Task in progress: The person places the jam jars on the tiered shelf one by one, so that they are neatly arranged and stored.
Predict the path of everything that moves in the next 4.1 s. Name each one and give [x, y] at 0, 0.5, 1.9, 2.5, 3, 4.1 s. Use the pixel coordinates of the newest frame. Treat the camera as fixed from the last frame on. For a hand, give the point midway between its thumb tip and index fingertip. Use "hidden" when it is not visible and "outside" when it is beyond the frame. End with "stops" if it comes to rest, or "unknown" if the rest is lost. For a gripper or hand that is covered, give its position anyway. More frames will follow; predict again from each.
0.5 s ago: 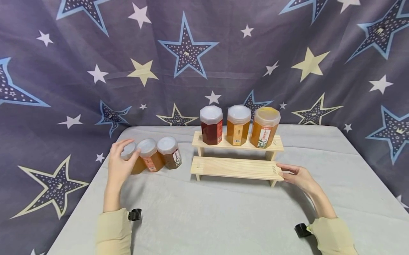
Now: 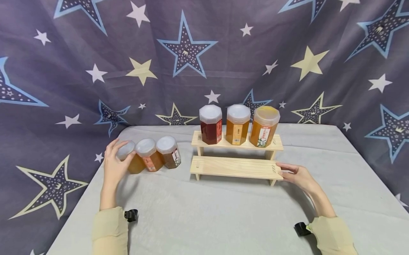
golden jam jar with yellow label: [131, 157] [131, 157] [131, 158] [131, 159] [128, 160] [139, 151]

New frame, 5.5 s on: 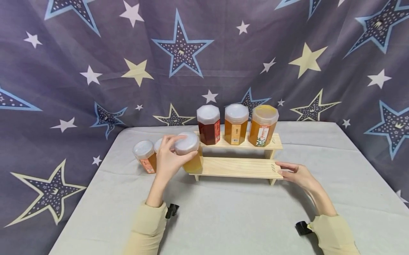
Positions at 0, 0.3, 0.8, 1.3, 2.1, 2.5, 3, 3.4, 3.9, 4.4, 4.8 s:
golden jam jar with yellow label: [190, 153] [200, 153] [219, 154] [239, 154] [261, 156] stops
left hand: [188, 144] [198, 145] [219, 147] [239, 148] [262, 150] [265, 151] [266, 151] [264, 151] [253, 154] [231, 153] [211, 151]

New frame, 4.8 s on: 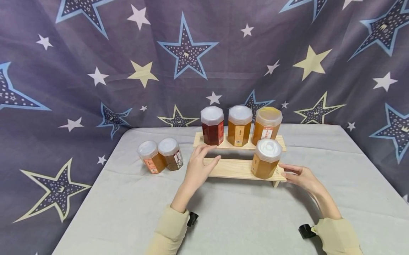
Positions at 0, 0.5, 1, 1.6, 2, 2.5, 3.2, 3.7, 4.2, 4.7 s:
amber jam jar with orange label: [152, 157] [152, 157] [152, 157] [152, 157] [152, 157] [152, 158] [152, 159] [152, 163] [151, 165] [162, 164]
left hand: [215, 152] [194, 149] [171, 148] [151, 149] [149, 150] [149, 150] [148, 151] [147, 153] [146, 156] [157, 154]

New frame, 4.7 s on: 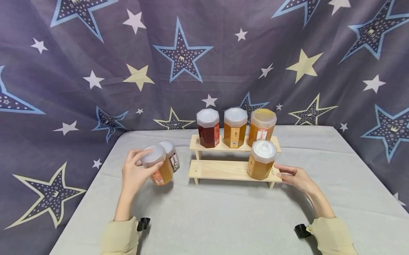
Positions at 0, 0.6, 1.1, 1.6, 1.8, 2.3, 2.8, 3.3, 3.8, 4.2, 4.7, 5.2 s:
amber jam jar with orange label: [158, 166] [180, 161] [195, 159] [208, 158] [214, 158] [225, 159] [234, 159] [236, 159] stops
left hand: [153, 157] [176, 152] [192, 150] [207, 151] [213, 151] [226, 152] [235, 153] [237, 153] [238, 152] [233, 153] [223, 155] [204, 154]

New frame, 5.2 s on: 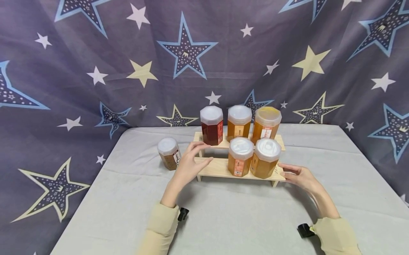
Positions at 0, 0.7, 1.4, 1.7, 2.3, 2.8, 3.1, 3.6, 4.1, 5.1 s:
brownish jam jar with white label: [169, 154] [169, 154] [169, 154] [171, 154] [171, 153] [170, 154] [171, 154] [170, 155] [172, 156] [184, 153]
left hand: [207, 152] [185, 149] [171, 146] [168, 145] [168, 146] [168, 146] [168, 146] [168, 145] [169, 145] [182, 144]

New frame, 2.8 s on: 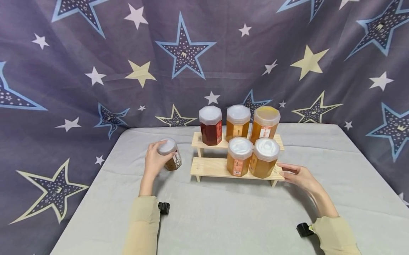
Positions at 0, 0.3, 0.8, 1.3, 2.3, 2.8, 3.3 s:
brownish jam jar with white label: [169, 154] [170, 154] [169, 155] [171, 156] [183, 154] [197, 154] [205, 154]
left hand: [167, 147] [167, 146] [167, 146] [168, 146] [181, 144] [195, 146] [204, 146]

